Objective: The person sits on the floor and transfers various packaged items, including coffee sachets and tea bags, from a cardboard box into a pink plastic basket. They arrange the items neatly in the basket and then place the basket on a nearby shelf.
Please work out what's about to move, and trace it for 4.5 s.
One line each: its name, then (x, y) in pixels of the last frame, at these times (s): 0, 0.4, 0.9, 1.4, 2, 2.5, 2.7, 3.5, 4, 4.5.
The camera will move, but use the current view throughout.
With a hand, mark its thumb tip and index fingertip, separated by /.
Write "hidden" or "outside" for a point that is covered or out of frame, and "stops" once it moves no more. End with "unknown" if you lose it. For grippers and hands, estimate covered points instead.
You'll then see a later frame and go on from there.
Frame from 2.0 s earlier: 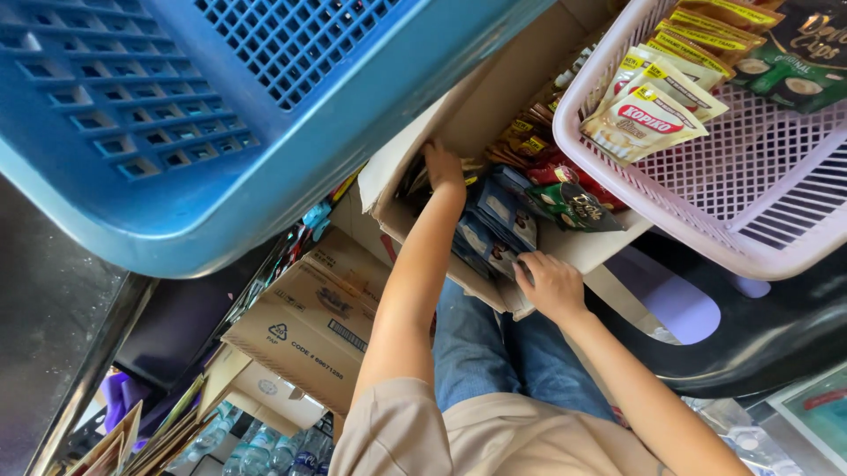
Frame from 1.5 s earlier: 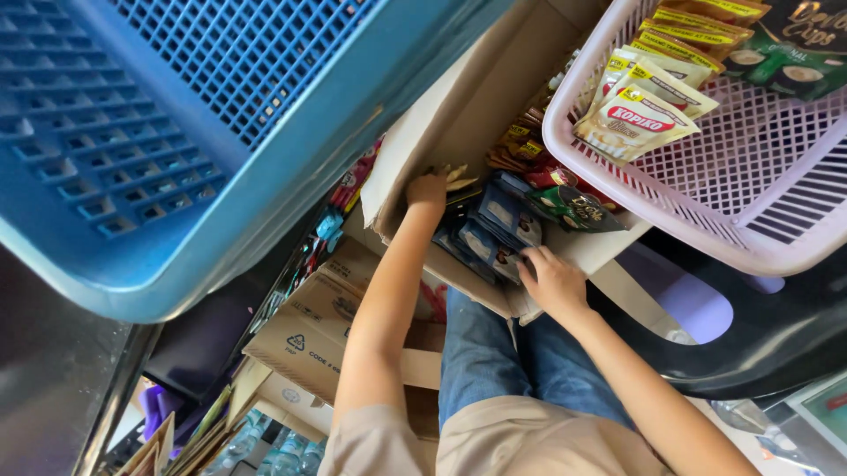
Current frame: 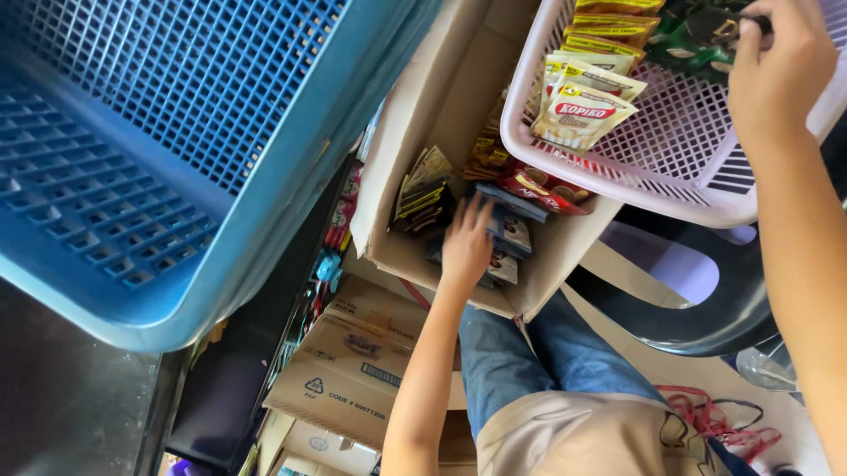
black Kopiko sachet bunch: (423, 212) (423, 212) (423, 212) (421, 210) (507, 223) (546, 210) (581, 208) (749, 59) (737, 58) (700, 61)
left hand: (486, 234)/(488, 201) (493, 244)/(491, 219) (500, 239)/(495, 213) (423, 227)/(421, 219) (433, 203)/(429, 195) (440, 212)/(439, 200) (450, 222)/(449, 199) (720, 89)/(754, 65) (718, 58)/(759, 13) (447, 190)/(443, 175)
right hand: (751, 43)/(752, 33) (723, 73)/(743, 40) (520, 239)/(513, 231) (514, 251)/(507, 242) (518, 234)/(520, 226) (555, 225)/(556, 216) (599, 222)/(595, 207) (746, 79)/(751, 63) (718, 91)/(754, 70) (613, 166)/(610, 155)

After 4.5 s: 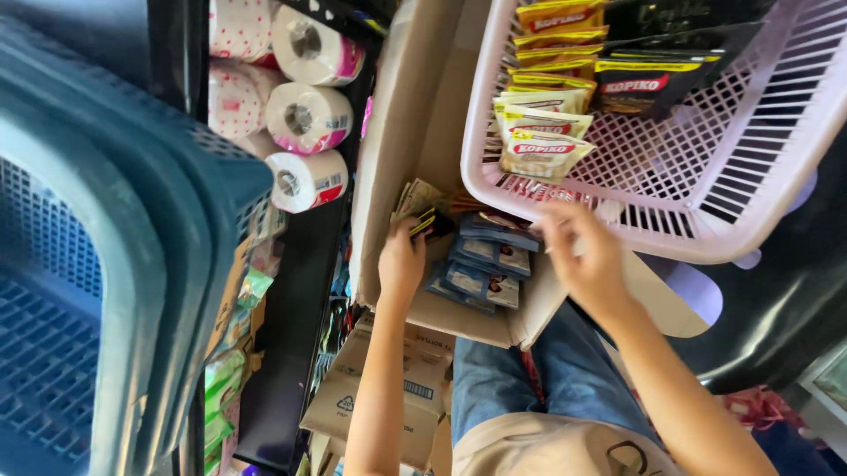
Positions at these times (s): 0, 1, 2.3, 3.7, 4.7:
black Kopiko sachet bunch: (426, 223) (463, 253) (688, 137) (635, 112) (635, 112)
cream Kopiko Blanca sachet bunch: (418, 198) (418, 198) (418, 198) (418, 198) (419, 217)
left hand: (418, 232)/(412, 218) (428, 228)/(428, 218) (648, 154)/(673, 134) (595, 146)/(569, 74) (417, 226)/(411, 221)
right hand: (551, 219)/(548, 207) (471, 267)/(480, 258) (704, 120)/(695, 109) (647, 157)/(685, 133) (463, 286)/(459, 262)

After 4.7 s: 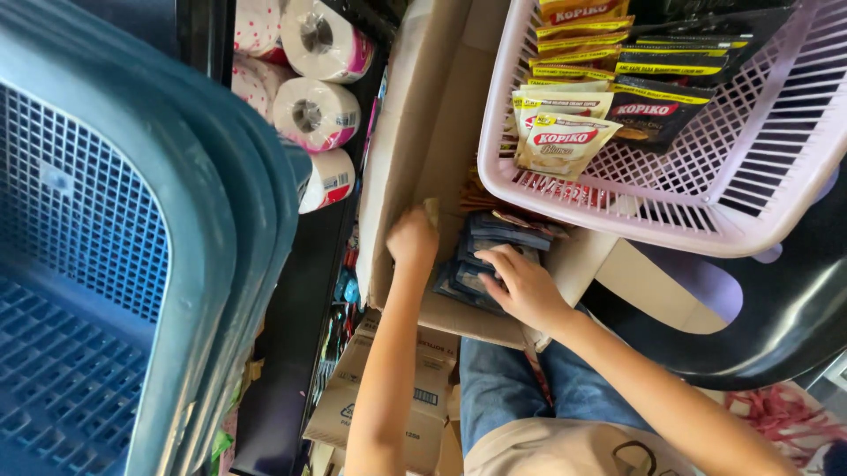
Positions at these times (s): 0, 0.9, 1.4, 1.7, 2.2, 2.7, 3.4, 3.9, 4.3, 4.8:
cream Kopiko Blanca sachet bunch: (426, 214) (766, 181) (733, 176) (679, 143) (656, 139) (655, 127) stops
single cream Kopiko Blanca sachet: hidden (470, 222) (470, 222) (470, 222) (470, 222) (470, 222) (443, 231) (438, 256) (435, 254) (572, 283)
single black Kopiko sachet: hidden (405, 239) (405, 239) (405, 239) (405, 239) (405, 239) (405, 239) (409, 234) (411, 229) (436, 238)
left hand: (425, 223)/(419, 218) (572, 144)/(586, 123) (561, 152)/(576, 128) (609, 154)/(625, 92) (638, 91)/(650, 76) (503, 133)/(503, 110) (440, 231)/(452, 204) (421, 246)/(423, 222) (414, 245)/(411, 224) (430, 249)/(420, 235)
right hand: (481, 281)/(478, 256) (745, 187)/(772, 175) (715, 185)/(736, 172) (672, 160)/(679, 140) (680, 149)/(698, 147) (675, 152)/(712, 129) (572, 222)/(573, 204) (460, 278)/(455, 263) (448, 271)/(446, 266) (591, 297)/(581, 274)

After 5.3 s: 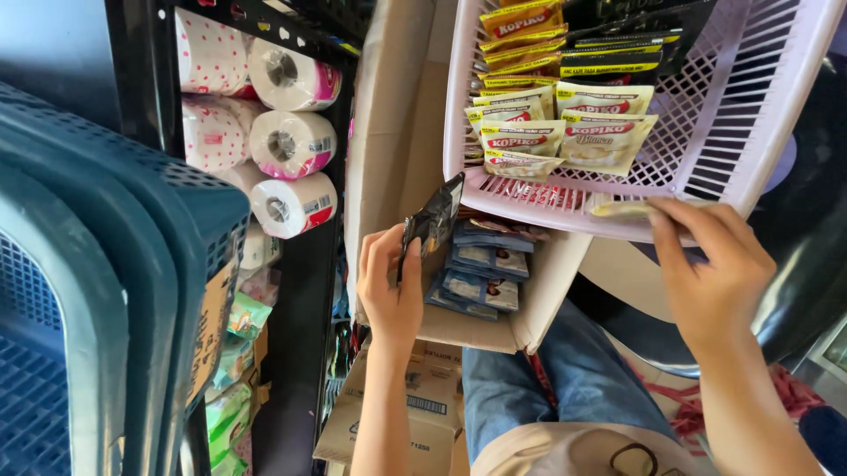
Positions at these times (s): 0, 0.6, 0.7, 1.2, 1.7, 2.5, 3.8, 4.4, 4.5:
pink plastic basket: (622, 90) (622, 90) (622, 90) (622, 90) (622, 90) (634, 91) (542, 135) (554, 102) (554, 100)
cream Kopiko Blanca sachet bunch: (603, 130) (603, 130) (603, 130) (611, 158) (617, 162) (552, 225) stops
single cream Kopiko Blanca sachet: (633, 209) (650, 159) stops
single black Kopiko sachet: (431, 225) (678, 224) (716, 203) (765, 108) (613, 116) hidden hidden hidden hidden
left hand: (416, 242)/(406, 228) (634, 227)/(656, 188) (652, 175)/(647, 110) (585, 164)/(602, 133) (592, 155)/(604, 144) (489, 147)/(473, 147) (485, 214)/(462, 183) (497, 198)/(511, 167) (498, 197)/(506, 159)
right hand: (652, 215)/(658, 203) (666, 232)/(668, 210) (718, 210)/(725, 199) (784, 123)/(782, 114) (625, 130)/(635, 108) (778, 163)/(779, 146) (632, 163)/(634, 153) (640, 140)/(639, 131) (642, 138)/(641, 130)

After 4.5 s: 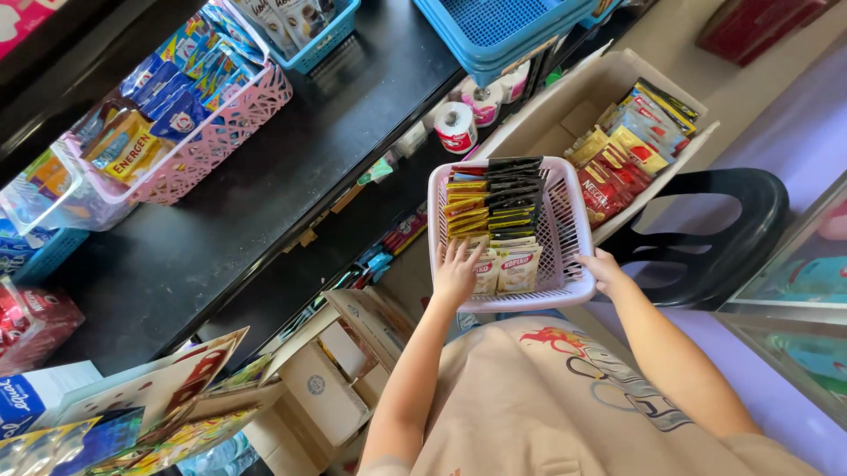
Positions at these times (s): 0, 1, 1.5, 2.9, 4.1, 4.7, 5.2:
pink plastic basket: (511, 234) (510, 238) (388, 202) (354, 161) stops
left hand: (477, 274)/(482, 243) (435, 318)/(421, 302) (328, 318)/(311, 305) (333, 240)/(325, 222) (333, 253)/(294, 226) (329, 248)/(328, 215) (368, 197)/(307, 178)
right hand: (574, 255)/(573, 250) (607, 248)/(603, 239) (494, 184)/(489, 177) (357, 170)/(342, 159) (347, 220)/(337, 218) (324, 204)/(314, 195) (273, 168)/(258, 153)

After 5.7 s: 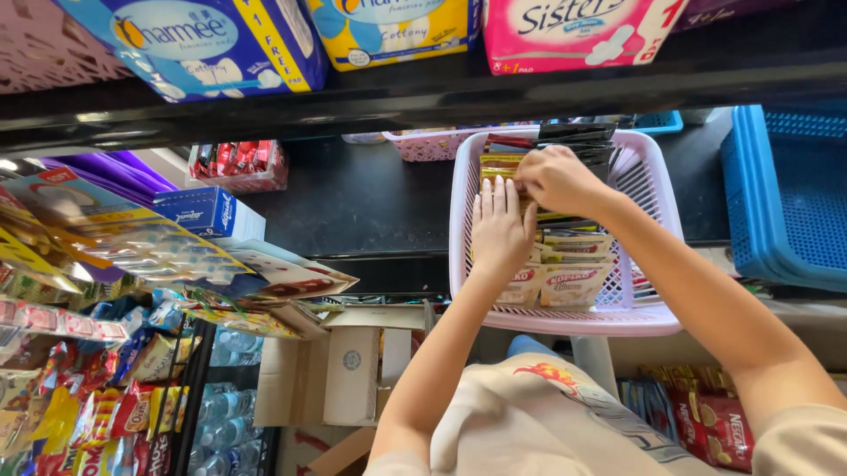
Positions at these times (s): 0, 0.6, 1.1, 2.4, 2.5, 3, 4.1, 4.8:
left hand: (534, 210)/(506, 180) (540, 228)/(509, 194) (540, 215)/(511, 179) (544, 179)/(524, 145) (573, 225)/(556, 175) (543, 269)/(558, 223) (503, 180)/(486, 147) (503, 185)/(495, 181)
right hand: (528, 189)/(519, 182) (507, 174)/(505, 157) (504, 167)/(502, 158) (587, 166)/(594, 135) (613, 182)/(623, 153) (579, 275)/(583, 229) (540, 169)/(534, 159) (515, 146)/(504, 131)

